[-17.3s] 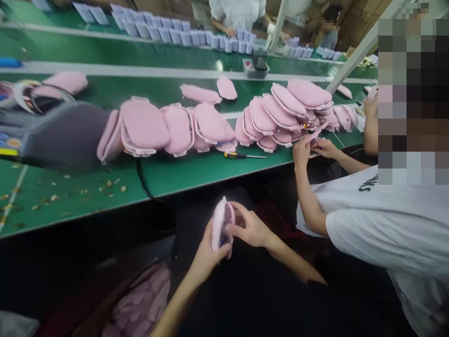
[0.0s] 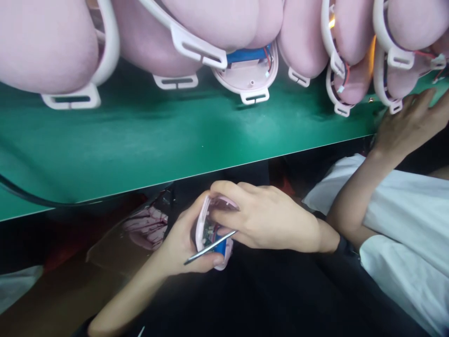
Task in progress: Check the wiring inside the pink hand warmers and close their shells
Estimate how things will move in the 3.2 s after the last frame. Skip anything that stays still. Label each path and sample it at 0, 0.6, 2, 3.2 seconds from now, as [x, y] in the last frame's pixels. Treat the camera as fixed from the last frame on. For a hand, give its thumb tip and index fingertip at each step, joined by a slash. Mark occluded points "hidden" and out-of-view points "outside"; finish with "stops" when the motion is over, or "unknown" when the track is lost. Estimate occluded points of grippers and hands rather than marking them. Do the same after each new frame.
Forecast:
pink hand warmer: [214, 229] [215, 231] [195, 236] [200, 224]
black and yellow screwdriver: [232, 234] [232, 232] [259, 130] [259, 130]
right hand: [222, 222]/[215, 210] [225, 220]/[228, 221] [228, 239]/[196, 165] [214, 248]/[184, 185]

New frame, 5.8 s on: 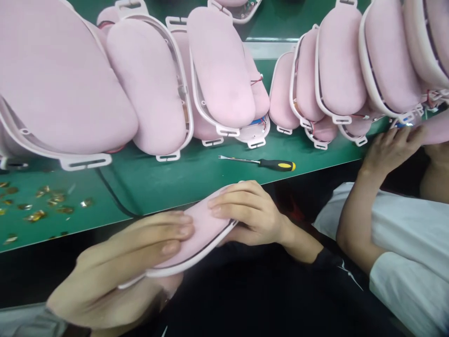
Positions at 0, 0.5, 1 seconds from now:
pink hand warmer: [193, 232] [186, 221] [193, 202]
left hand: [178, 259]/[181, 246] [144, 258]/[134, 252] [183, 214]/[184, 209]
right hand: [217, 243]/[209, 219] [222, 220]/[216, 213] [204, 206]/[202, 206]

